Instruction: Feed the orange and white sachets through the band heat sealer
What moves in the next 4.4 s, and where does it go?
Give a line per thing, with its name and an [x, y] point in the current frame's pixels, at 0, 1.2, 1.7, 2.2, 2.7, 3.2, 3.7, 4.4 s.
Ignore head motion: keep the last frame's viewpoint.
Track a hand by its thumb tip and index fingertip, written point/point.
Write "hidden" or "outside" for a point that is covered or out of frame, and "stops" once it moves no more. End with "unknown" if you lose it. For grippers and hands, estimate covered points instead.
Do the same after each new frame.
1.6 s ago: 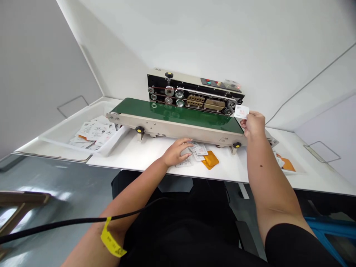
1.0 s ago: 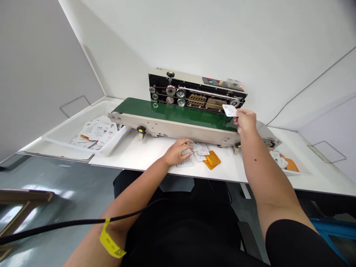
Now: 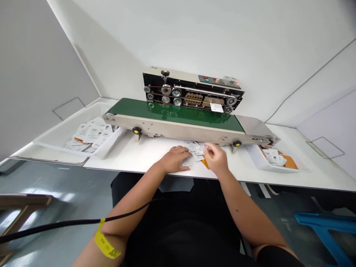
white sachet: [187, 162] [190, 176] [245, 112] [226, 108] stops
white sachet: hidden hidden [202, 157] [202, 157] [202, 157] [202, 156] [200, 153] [216, 153]
left hand: [188, 170]/[192, 158] [181, 148]/[181, 145] [181, 148]/[181, 149] [188, 157]/[193, 145] [187, 157]/[193, 143] [185, 149]/[188, 143] [186, 151]/[191, 147] [187, 153]/[192, 147]
right hand: [208, 147]/[205, 143] [192, 178]/[184, 175] [244, 114]/[246, 114] [216, 140]/[213, 135] [193, 163]/[189, 158] [195, 162]/[194, 150] [196, 151]/[193, 146] [216, 149]/[211, 143]

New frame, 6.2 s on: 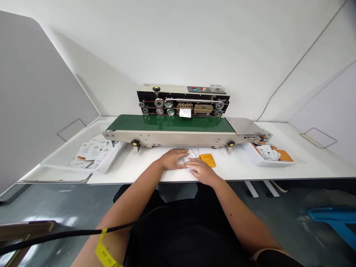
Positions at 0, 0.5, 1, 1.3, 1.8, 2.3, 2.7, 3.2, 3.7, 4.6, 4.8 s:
white sachet: [186, 160] [188, 159] [194, 159] [195, 161] [228, 122] [220, 114] [147, 110] stops
white sachet: hidden hidden hidden hidden [192, 157] [192, 157] [192, 157] [190, 161] [190, 161] [187, 150] [188, 157]
left hand: [185, 168]/[189, 154] [185, 161]/[190, 157] [186, 160]/[191, 155] [187, 160]/[189, 156] [184, 159]/[186, 151] [184, 159]/[185, 150] [186, 163]/[188, 155] [186, 166]/[190, 155] [184, 161]/[188, 155] [185, 157]/[185, 148] [184, 156]/[186, 149]
right hand: [190, 170]/[183, 165] [192, 167]/[189, 163] [200, 161]/[196, 161] [201, 161]/[198, 161] [238, 127]/[241, 124] [223, 115]/[228, 112] [217, 114]/[218, 112] [191, 168]/[189, 157] [191, 167]/[189, 156] [192, 153]/[189, 153] [192, 154]/[188, 154]

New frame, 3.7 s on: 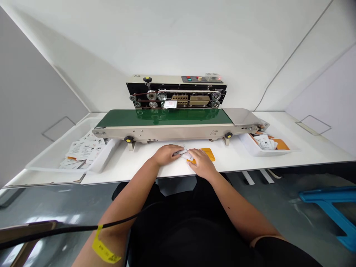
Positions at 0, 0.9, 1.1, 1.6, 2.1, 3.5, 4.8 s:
white sachet: [187, 155] [184, 145] [185, 151] [186, 153] [185, 145] [203, 104] [203, 104]
left hand: [181, 155]/[185, 149] [181, 152]/[182, 142] [180, 150]/[183, 144] [182, 151]/[180, 146] [180, 147]/[178, 142] [187, 164]/[190, 150] [183, 150]/[181, 147]
right hand: [189, 161]/[186, 150] [188, 147]/[186, 147] [189, 148]/[185, 148] [190, 149]/[189, 152] [188, 149]/[189, 144] [218, 108]/[220, 102] [195, 152]/[193, 150]

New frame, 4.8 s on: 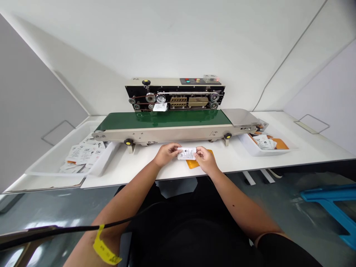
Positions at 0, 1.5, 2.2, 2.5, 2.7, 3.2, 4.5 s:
white sachet: [187, 154] [181, 102] [181, 102] [181, 102] [181, 102] [181, 102] hidden
orange sachet: [193, 163] [193, 163] [196, 158] [196, 151] [194, 150] [193, 155] [226, 102]
left hand: [182, 151]/[181, 148] [182, 154]/[183, 151] [193, 169]/[196, 152] [194, 155]/[195, 148] [191, 148]/[190, 143] [193, 148]/[188, 146] [192, 152]/[190, 145]
right hand: [194, 153]/[193, 152] [213, 108]/[214, 103] [195, 162]/[193, 151] [199, 159]/[199, 145] [199, 159]/[200, 144] [199, 160]/[199, 146] [232, 106]/[233, 104]

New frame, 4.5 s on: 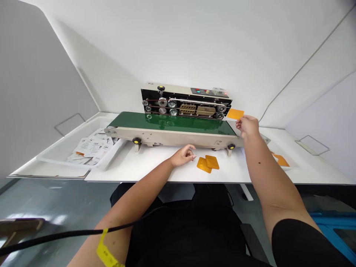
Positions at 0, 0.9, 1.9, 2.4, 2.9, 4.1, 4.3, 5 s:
orange sachet: [235, 114] [233, 117] [200, 114] [200, 114] [200, 114] [200, 114] [200, 114] hidden
orange sachet: [212, 162] [212, 162] [205, 164] [203, 165] [205, 162] [203, 161] [202, 161] [239, 111]
left hand: [197, 157]/[195, 151] [197, 158]/[195, 152] [198, 173]/[203, 159] [198, 171]/[203, 160] [198, 169]/[202, 159] [199, 161]/[201, 152] [199, 163]/[202, 153] [199, 162]/[198, 159]
right hand: [238, 118]/[240, 117] [237, 119]/[237, 116] [204, 168]/[202, 158] [201, 169]/[200, 157] [205, 166]/[205, 154] [206, 166]/[208, 154] [206, 163]/[204, 158] [241, 116]/[245, 111]

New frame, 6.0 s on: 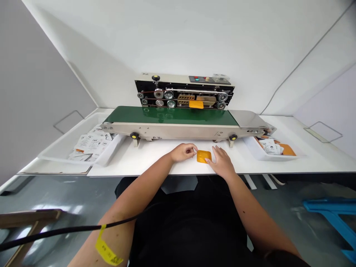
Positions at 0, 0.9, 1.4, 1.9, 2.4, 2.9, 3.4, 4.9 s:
orange sachet: [204, 156] [204, 157] [207, 162] [249, 100] [217, 104] [192, 102] stops
left hand: [198, 154]/[198, 152] [198, 155]/[200, 150] [198, 154]/[197, 149] [193, 149]/[195, 146] [191, 149]/[195, 145] [189, 147]/[192, 144] [194, 151]/[192, 141] [193, 150]/[192, 142]
right hand: [207, 158]/[209, 148] [204, 157]/[201, 150] [206, 158]/[205, 158] [255, 104]/[256, 102] [220, 104]/[224, 103] [214, 136]/[214, 131] [199, 158]/[197, 151] unknown

